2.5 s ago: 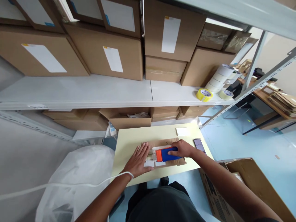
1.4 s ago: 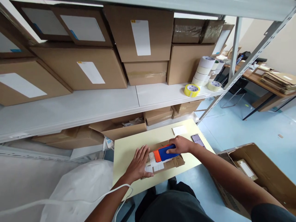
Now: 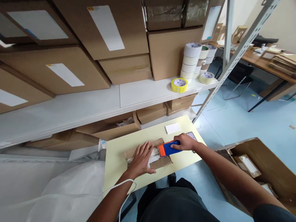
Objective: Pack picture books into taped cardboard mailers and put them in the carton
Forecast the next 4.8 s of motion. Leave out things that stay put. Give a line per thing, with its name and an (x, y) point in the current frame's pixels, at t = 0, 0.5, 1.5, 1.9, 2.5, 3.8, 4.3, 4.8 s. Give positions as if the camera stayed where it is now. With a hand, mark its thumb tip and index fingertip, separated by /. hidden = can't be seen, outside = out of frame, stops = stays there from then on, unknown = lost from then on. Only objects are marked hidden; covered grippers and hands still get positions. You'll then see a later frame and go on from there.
small cardboard mailer box: (148, 156) (148, 156) (148, 156) (148, 156) (148, 155) (150, 154) (146, 158) (146, 165)
orange and blue tape dispenser: (169, 148) (174, 147) (183, 143) (183, 144) (179, 145) stops
right hand: (172, 147)/(175, 145) (175, 144)/(179, 144) (184, 139)/(189, 140) (184, 140)/(189, 140) (178, 143)/(181, 141) (179, 150)/(178, 145) (164, 165)/(165, 147) (157, 150)/(161, 137)

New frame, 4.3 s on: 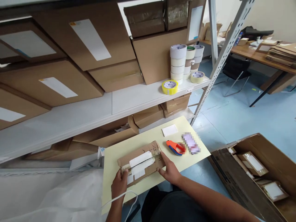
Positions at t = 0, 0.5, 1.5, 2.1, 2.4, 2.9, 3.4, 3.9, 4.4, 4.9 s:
small cardboard mailer box: (141, 164) (140, 171) (137, 162) (141, 156) (141, 156) (141, 156) (141, 156) (141, 160) (142, 156) (141, 161)
orange and blue tape dispenser: (176, 147) (176, 147) (173, 147) (175, 162) (172, 168) (168, 160) (167, 152) (162, 150) (161, 152) (163, 154)
left hand: (125, 169)/(126, 168) (115, 172)/(112, 167) (120, 182)/(119, 185) (163, 157)/(164, 160) (162, 157)/(161, 164) (161, 149)/(159, 157) (150, 132)/(149, 135) (146, 139)/(144, 137) (154, 137)/(149, 139) (149, 135)/(144, 139)
right hand: (159, 170)/(160, 151) (151, 155)/(155, 142) (175, 154)/(174, 153) (177, 173)/(174, 167) (176, 182)/(174, 176) (172, 172)/(172, 171) (169, 153)/(171, 161) (164, 147)/(165, 154) stops

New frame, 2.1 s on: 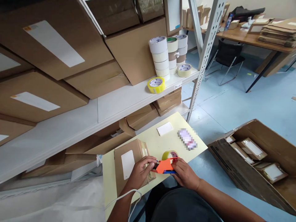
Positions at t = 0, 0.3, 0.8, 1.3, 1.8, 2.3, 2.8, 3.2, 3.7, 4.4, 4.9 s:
orange and blue tape dispenser: (166, 165) (164, 171) (161, 163) (161, 153) (157, 151) (157, 154) (158, 155) (159, 156) (162, 167) (170, 177) (162, 159)
left hand: (154, 161)/(157, 163) (154, 161)/(155, 167) (153, 152)/(153, 159) (143, 135)/(143, 137) (141, 141)/(140, 139) (148, 138)/(144, 141) (143, 137)/(139, 142) (150, 188)/(154, 182) (150, 178)/(149, 178) (149, 158)/(149, 159) (146, 141)/(147, 138)
right hand: (172, 175)/(168, 169) (172, 183)/(169, 177) (167, 174)/(168, 172) (164, 153)/(167, 161) (160, 148)/(161, 154) (160, 148)/(159, 154) (162, 149)/(160, 154) (163, 149)/(160, 154) (165, 158)/(162, 164) (172, 168)/(169, 174) (166, 153)/(163, 157)

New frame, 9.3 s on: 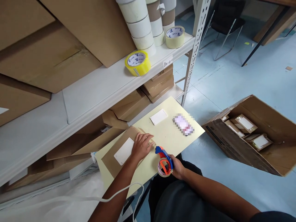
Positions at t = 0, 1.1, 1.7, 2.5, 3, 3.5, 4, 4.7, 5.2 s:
small cardboard mailer box: (127, 152) (127, 151) (122, 158) (118, 166) (102, 183) (91, 196) (91, 203) (120, 169) (122, 169)
orange and blue tape dispenser: (164, 162) (169, 168) (168, 152) (165, 138) (165, 138) (165, 138) (166, 138) (101, 95) (83, 91)
left hand: (152, 142)/(154, 136) (154, 142)/(156, 140) (149, 144)/(150, 142) (114, 155)/(110, 150) (95, 183)/(97, 175) (91, 204)/(99, 189) (119, 187)/(125, 188) (112, 183)/(108, 171) (121, 184)/(118, 175)
right hand: (169, 154)/(165, 157) (153, 156)/(158, 155) (169, 147)/(174, 152) (143, 152)/(143, 151) (120, 157)/(130, 143) (121, 174)/(124, 161) (167, 149)/(165, 141) (108, 114)/(108, 107) (86, 92)/(75, 88)

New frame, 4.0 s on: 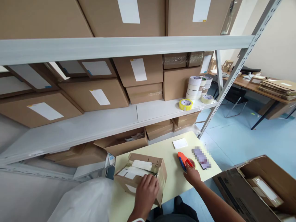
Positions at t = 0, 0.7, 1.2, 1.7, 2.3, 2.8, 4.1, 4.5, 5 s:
small cardboard mailer box: (142, 176) (148, 170) (152, 170) (153, 163) (152, 156) stops
orange and blue tape dispenser: (186, 162) (167, 113) (152, 108) stops
white label sheet: (180, 143) (180, 143) (180, 143) (180, 143) (179, 141) (178, 144) (170, 146) stops
left hand: (154, 179)/(156, 184) (134, 184)/(133, 172) (141, 189)/(140, 179) (152, 175)/(152, 167) (179, 146)/(180, 142) (174, 147)/(177, 144) (167, 139)/(167, 142) (165, 142)/(163, 140) (163, 142)/(162, 142)
right hand: (187, 173)/(184, 164) (171, 122)/(170, 119) (159, 109)/(154, 105) (184, 149)/(181, 148) (185, 146)/(184, 140) (184, 147)/(182, 144) (178, 149)/(174, 143) (179, 147)/(174, 142) (176, 149)/(171, 141)

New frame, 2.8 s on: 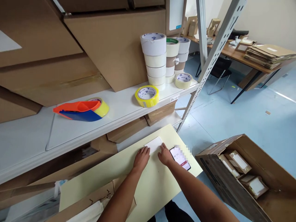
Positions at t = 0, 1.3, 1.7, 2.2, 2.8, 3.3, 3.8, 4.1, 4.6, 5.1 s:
white label sheet: (154, 146) (142, 153) (141, 153) (139, 153) (140, 155) (141, 156) (141, 156) (140, 154) (139, 154) (138, 160)
left hand: (147, 155)/(151, 149) (135, 149)/(135, 153) (131, 155)/(130, 151) (129, 154)/(130, 152) unknown
right hand: (159, 153)/(158, 146) (152, 157)/(148, 149) (154, 153)/(147, 146) (149, 156)/(144, 146) (149, 155)/(144, 147) (149, 155)/(144, 147) (149, 156)/(144, 146) (149, 157)/(145, 146) (147, 145)/(147, 145) (146, 145)/(147, 145)

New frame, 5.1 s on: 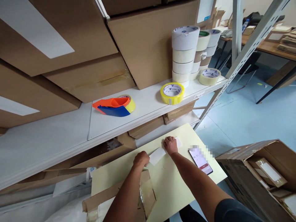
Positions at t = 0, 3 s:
white label sheet: (157, 156) outside
left hand: (148, 162)/(147, 161) outside
right hand: (164, 142)/(164, 142) (147, 183)/(145, 176)

